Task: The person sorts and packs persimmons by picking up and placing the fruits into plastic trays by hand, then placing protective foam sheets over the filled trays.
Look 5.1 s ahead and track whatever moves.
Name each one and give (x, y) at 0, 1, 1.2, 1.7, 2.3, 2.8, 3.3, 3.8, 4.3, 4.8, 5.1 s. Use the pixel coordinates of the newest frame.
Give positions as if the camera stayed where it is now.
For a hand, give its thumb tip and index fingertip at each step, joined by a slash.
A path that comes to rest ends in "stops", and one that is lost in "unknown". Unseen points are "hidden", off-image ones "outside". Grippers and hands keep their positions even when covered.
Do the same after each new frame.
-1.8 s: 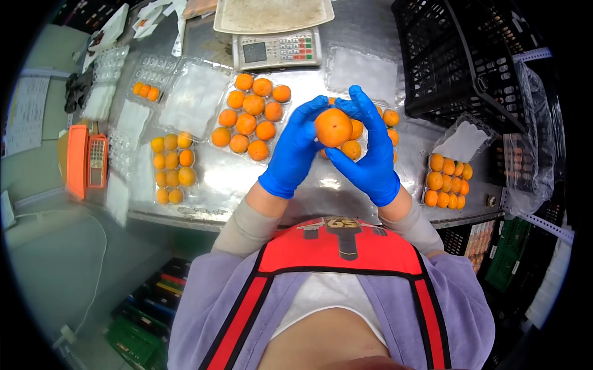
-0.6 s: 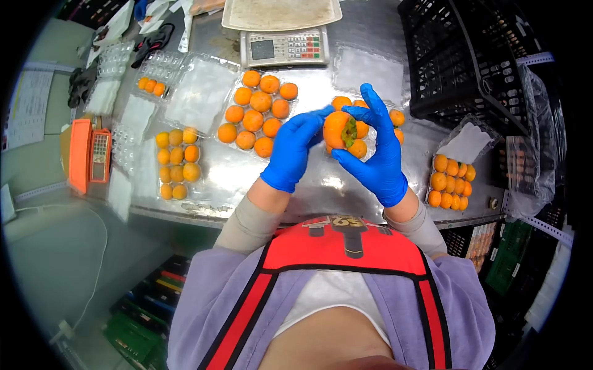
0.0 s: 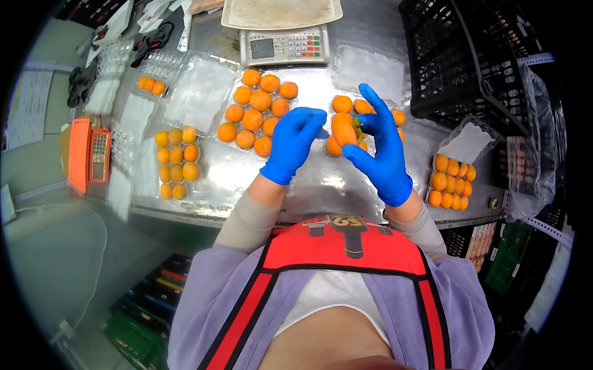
orange persimmon with green calyx: (345, 130) (333, 119) (334, 124) (335, 133) (353, 127) (325, 129) (323, 131) (265, 99) (228, 142) (237, 141) (239, 140)
left hand: (320, 123)/(322, 116) (332, 130)/(327, 98) (326, 125)/(327, 101) (321, 129)/(326, 124) (336, 150)/(328, 110) (339, 146)/(319, 111) (332, 143)/(316, 112) (274, 110)/(251, 83) (239, 149)/(213, 129) (248, 148)/(222, 130) (249, 147)/(223, 129)
right hand: (344, 150)/(366, 92) (354, 137)/(361, 98) (340, 146)/(347, 103) (336, 148)/(340, 105) (375, 115)/(339, 110) (348, 134)/(346, 102) (334, 140)/(338, 104) (332, 131)/(334, 104) (306, 120)/(303, 100) (286, 118)/(279, 101) (274, 130)/(261, 119)

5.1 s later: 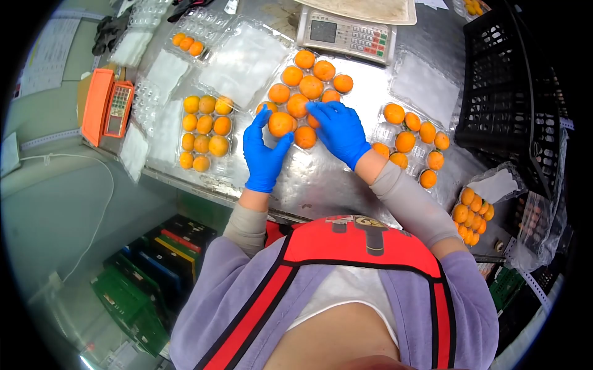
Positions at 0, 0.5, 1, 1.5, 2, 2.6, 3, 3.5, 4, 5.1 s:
orange persimmon with green calyx: (281, 125) (319, 122) (317, 118) (317, 118) (336, 125) (382, 25) hidden hidden hidden hidden
small orange persimmon: (316, 118) (342, 154) (343, 159) stops
clear clamshell tray of persimmons: (304, 97) (304, 97) (304, 97) (304, 97) (316, 107) (355, 8) outside outside stops
left hand: (291, 136)/(266, 110) (324, 135)/(318, 106) (320, 131)/(308, 103) (249, 118)/(238, 113) (258, 122)/(262, 120) (285, 23)/(291, 24) outside (287, 49)/(289, 47) (304, 120)/(304, 110) (296, 125)/(296, 114)
right hand: (321, 123)/(311, 108) (344, 164)/(340, 137) (343, 169)/(340, 144) (346, 113)/(340, 109) (355, 114)/(353, 113) (401, 15)/(396, 17) outside (452, 69)/(448, 61) (401, 13)/(401, 8) (467, 87)/(462, 78)

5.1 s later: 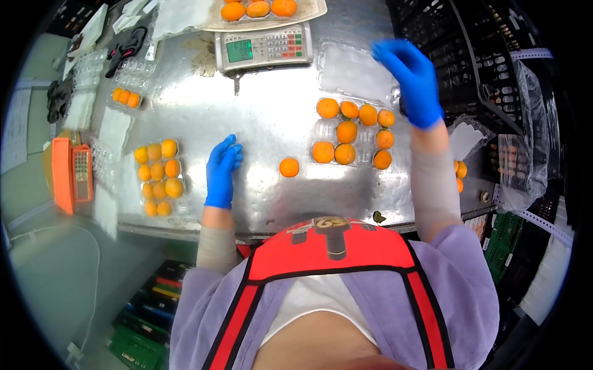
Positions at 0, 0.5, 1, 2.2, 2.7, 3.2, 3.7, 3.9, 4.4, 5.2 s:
large orange persimmon with green calyx: (322, 152) (324, 153) (330, 160) (357, 231) (313, 232) (281, 233) (283, 257) (286, 255) (337, 226) (340, 192)
left hand: (233, 149)/(233, 138) (327, 166)/(324, 136) (330, 179)/(328, 141) (347, 244)/(352, 198) (314, 250)/(312, 194) (275, 220)/(281, 190) (277, 240)/(289, 230) (263, 228)/(294, 224) (323, 237)/(343, 192) (317, 161)/(342, 161)
right hand: (384, 56)/(378, 49) (376, 208)/(374, 200) (357, 195)/(360, 190) (348, 241)/(398, 209) (309, 243)/(343, 204) (276, 246)/(286, 237) (282, 260)/(292, 264) (283, 258)/(295, 262) (322, 244)/(356, 210) (333, 213)/(361, 176)

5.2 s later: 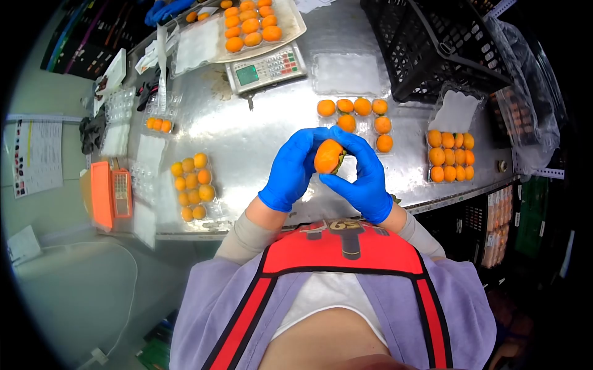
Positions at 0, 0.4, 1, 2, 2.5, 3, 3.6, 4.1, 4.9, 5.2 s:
large orange persimmon with green calyx: (329, 157) (334, 151) (336, 157) (342, 152) (331, 159) (336, 151) (341, 146) (345, 151) (349, 138) (346, 139)
left hand: (305, 135)/(328, 134) (321, 160)/(313, 118) (343, 180)/(337, 128) (339, 167)/(344, 131) (321, 123)/(321, 120) (335, 173)/(336, 130) (339, 169)/(332, 121) (345, 171)/(335, 122) (336, 159)/(326, 109) (343, 157)/(330, 109)
right hand: (325, 174)/(338, 136) (332, 170)/(342, 128) (342, 178)/(347, 135) (365, 151)/(346, 131) (336, 172)/(344, 142) (359, 148)/(344, 134) (364, 147)/(364, 131) (357, 138)/(360, 135) (340, 157)/(355, 114) (338, 155)/(356, 115)

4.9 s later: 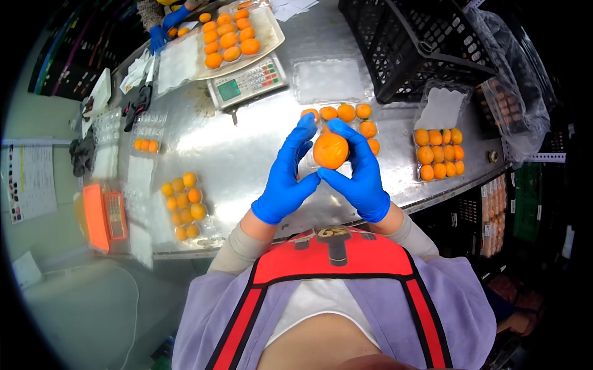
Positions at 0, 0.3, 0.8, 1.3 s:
large orange persimmon with green calyx: (331, 151) (328, 151) (329, 161) (414, 200)
left hand: (320, 172)/(306, 123) (326, 170)/(310, 122) (328, 180)/(313, 131) (324, 191)/(327, 166)
right hand: (324, 171)/(335, 126) (322, 168)/(337, 126) (327, 180)/(325, 149) (410, 204)/(420, 194)

